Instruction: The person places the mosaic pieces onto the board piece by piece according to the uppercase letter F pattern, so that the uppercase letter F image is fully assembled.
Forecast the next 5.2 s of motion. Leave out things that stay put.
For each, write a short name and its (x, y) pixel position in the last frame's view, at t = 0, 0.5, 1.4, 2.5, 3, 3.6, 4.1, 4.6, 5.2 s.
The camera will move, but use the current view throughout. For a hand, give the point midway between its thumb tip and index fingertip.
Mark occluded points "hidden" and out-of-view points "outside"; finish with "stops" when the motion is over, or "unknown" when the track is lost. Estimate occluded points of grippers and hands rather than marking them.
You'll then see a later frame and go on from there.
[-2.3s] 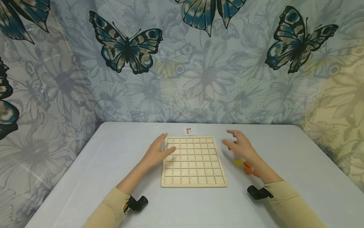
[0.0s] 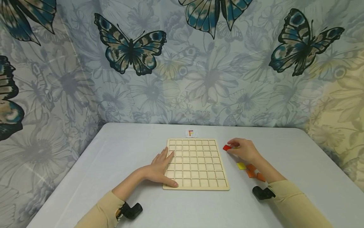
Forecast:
red square tile: (227, 148) (216, 147) (193, 146) (186, 147) stops
right hand: (233, 148) (222, 147) (198, 147) (193, 147) (193, 147) (209, 144) (238, 146) (252, 152) (252, 152)

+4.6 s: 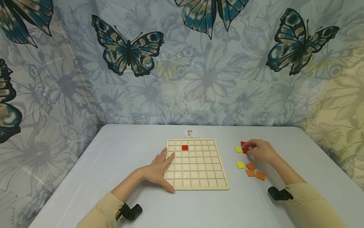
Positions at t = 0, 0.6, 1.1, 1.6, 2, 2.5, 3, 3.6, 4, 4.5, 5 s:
red square tile: (246, 151) (244, 149) (241, 148) (229, 147) (217, 146) (204, 147) (197, 147) (193, 147) stops
right hand: (251, 151) (251, 151) (248, 148) (236, 147) (223, 147) (211, 147) (202, 148) (199, 147) (199, 147) (200, 147) (205, 145)

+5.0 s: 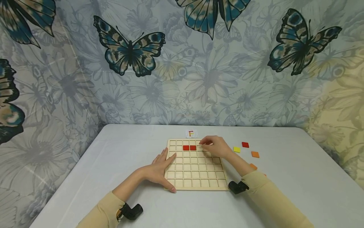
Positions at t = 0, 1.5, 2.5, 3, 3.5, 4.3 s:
red square tile: (245, 144) (244, 144) (240, 144) (231, 142) (217, 143) (202, 147)
right hand: (206, 145) (248, 145) (247, 144) (236, 143) (222, 143) (207, 147)

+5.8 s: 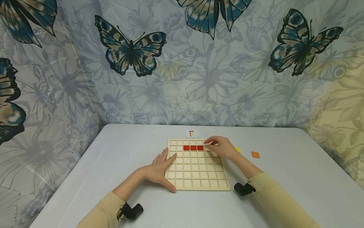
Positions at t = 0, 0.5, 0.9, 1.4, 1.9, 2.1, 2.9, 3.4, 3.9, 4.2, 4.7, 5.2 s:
orange square tile: hidden hidden hidden (255, 154) (249, 153) (248, 153) (228, 152) (218, 152) (210, 153) (207, 154) (199, 155) (191, 155)
right hand: (211, 145) (231, 146) (248, 150) (258, 155) (254, 153) (253, 152) (232, 150) (221, 150) (214, 152) (210, 153) (203, 155) (195, 155)

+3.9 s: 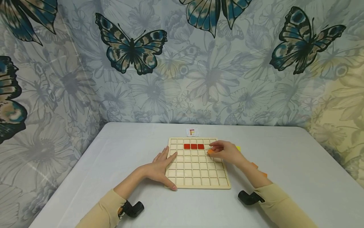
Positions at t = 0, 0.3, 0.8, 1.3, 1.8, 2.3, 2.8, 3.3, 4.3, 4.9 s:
orange square tile: (211, 152) (207, 153) (200, 154) (192, 153) (189, 152) stops
right hand: (215, 151) (211, 152) (203, 153) (195, 154) (192, 151) (192, 151) (195, 151) (209, 155) (243, 164) (253, 165)

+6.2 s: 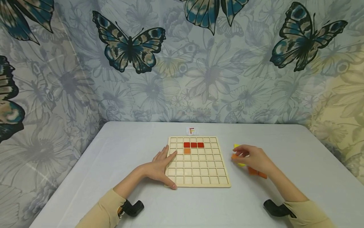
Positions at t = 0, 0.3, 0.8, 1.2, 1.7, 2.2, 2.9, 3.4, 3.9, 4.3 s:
orange square tile: (235, 157) (227, 157) (218, 157) (211, 157) (202, 157) (194, 157) (188, 156) stops
right hand: (238, 156) (231, 156) (222, 157) (215, 156) (206, 156) (198, 158) (192, 158) (192, 157) (201, 156) (215, 157)

